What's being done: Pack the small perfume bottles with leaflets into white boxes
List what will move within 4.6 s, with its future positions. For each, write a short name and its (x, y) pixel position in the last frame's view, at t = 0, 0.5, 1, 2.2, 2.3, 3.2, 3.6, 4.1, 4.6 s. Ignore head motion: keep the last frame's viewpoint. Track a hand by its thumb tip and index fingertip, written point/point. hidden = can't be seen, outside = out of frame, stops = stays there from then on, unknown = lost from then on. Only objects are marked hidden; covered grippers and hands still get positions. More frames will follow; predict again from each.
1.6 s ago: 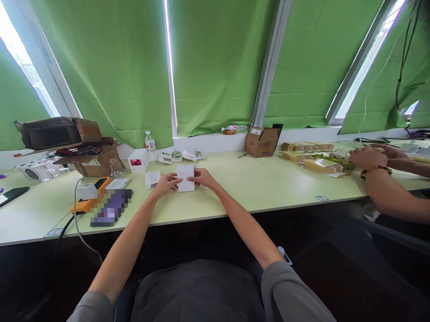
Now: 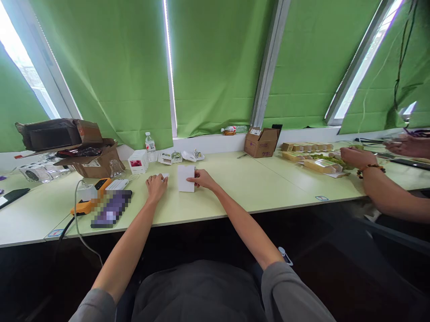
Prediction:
plain white cardboard box insert: (186, 179) (186, 179) (186, 179) (187, 179) (187, 179) (189, 171) (190, 171) (189, 173) (188, 179)
white printed perfume box with green picture: (160, 181) (161, 179) hidden hidden (158, 171) (172, 177) (172, 177) (172, 177) (170, 181)
right hand: (188, 181)/(190, 180) (188, 181)/(190, 180) (187, 181)/(189, 179) (188, 181)/(190, 179) (188, 181)/(190, 179) (190, 174)/(193, 174) (191, 172)/(193, 171) (191, 175)/(191, 173) (189, 180)/(192, 180)

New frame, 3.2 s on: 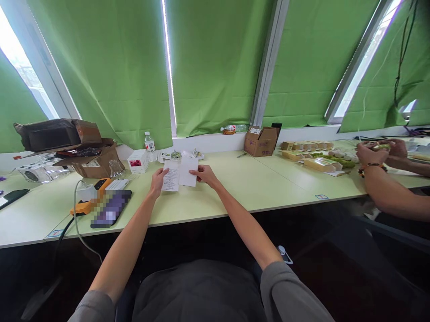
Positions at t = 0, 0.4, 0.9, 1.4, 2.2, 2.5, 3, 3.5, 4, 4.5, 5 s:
white printed perfume box with green picture: (171, 176) (172, 176) (171, 176) (170, 180) (163, 209) (163, 209) (172, 209) (176, 209) (176, 195) (176, 188) (177, 186)
left hand: (169, 171)/(167, 171) (170, 170)/(169, 170) (170, 170)/(168, 170) (165, 169)/(165, 172) (140, 192)/(128, 191) (152, 205)/(162, 190) (161, 228)/(168, 195) (168, 229)/(176, 197) (173, 202)/(176, 197) (173, 193)/(166, 177) (173, 194)/(168, 178)

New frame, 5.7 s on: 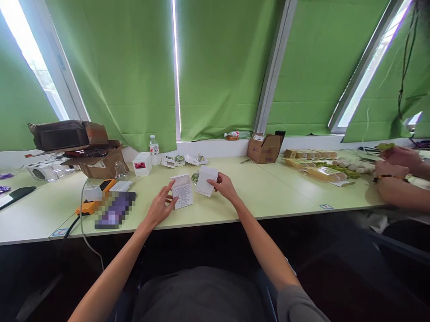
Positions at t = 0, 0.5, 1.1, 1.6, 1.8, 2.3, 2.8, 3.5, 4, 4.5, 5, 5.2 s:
plain white cardboard box insert: (206, 182) (208, 179) (207, 181) (208, 178) (207, 177) (209, 176) (210, 173) (230, 158) (203, 174) (201, 176) stops
white printed perfume box with green picture: (182, 191) (183, 191) (187, 192) (189, 195) (189, 195) (190, 195) (192, 198) (195, 195) (195, 198) stops
left hand: (176, 198)/(174, 181) (178, 199)/(173, 181) (183, 200)/(177, 186) (184, 201)/(179, 184) (185, 202)/(180, 186) (185, 203)/(182, 188) (186, 206)/(185, 187) (187, 207)/(188, 188) (188, 206)/(186, 189) (188, 206)/(186, 192) (188, 206)/(185, 188) (187, 206)/(185, 186)
right hand: (209, 181)/(210, 177) (212, 180)/(212, 177) (212, 181)/(211, 178) (214, 177)/(214, 175) (213, 177)/(214, 174) (215, 175)/(215, 172) (218, 172)/(217, 169) (238, 161)/(236, 155) (214, 175)/(210, 168) (211, 178)/(208, 169) stops

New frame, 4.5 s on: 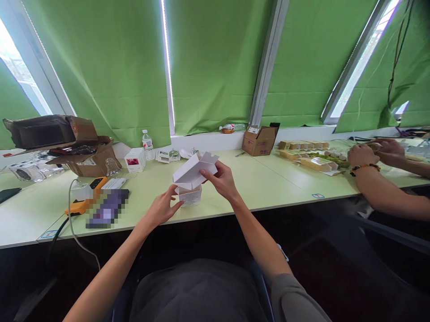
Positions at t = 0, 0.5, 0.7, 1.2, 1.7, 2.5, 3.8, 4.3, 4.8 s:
plain white cardboard box insert: (194, 171) (195, 173) (197, 173) (198, 172) (198, 172) (198, 172) (195, 175) (191, 176) (189, 178)
left hand: (182, 202)/(180, 187) (183, 201)/(179, 183) stops
right hand: (204, 172)/(201, 163) (203, 174)/(201, 165) (205, 173)/(202, 165) (207, 173)/(204, 165) (206, 173)/(204, 165) (205, 173)/(203, 166) (198, 179)/(196, 173) (194, 181)/(194, 178) (199, 175)/(196, 172)

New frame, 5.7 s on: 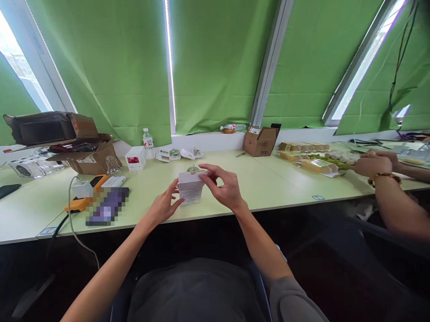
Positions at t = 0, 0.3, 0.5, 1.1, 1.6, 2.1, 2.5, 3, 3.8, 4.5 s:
right hand: (204, 177)/(199, 170) (205, 180)/(199, 176) (205, 181)/(200, 179) (201, 182)/(197, 181) (202, 180)/(197, 178) (201, 180)/(195, 179) (200, 182)/(194, 182) (200, 183)/(193, 183) (199, 185)/(190, 185) (198, 187)/(189, 186)

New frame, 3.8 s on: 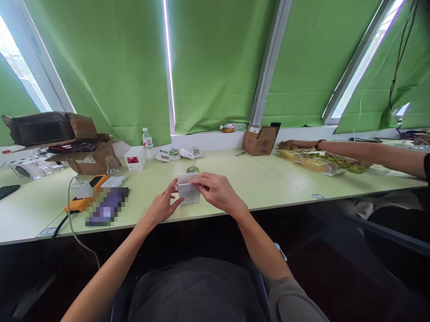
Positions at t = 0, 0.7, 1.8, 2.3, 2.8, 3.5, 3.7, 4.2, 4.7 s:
right hand: (199, 185)/(190, 184) (198, 186)/(189, 186) (196, 187)/(190, 187) (195, 188)/(189, 189) (195, 188)/(190, 189) (195, 190)/(189, 190) stops

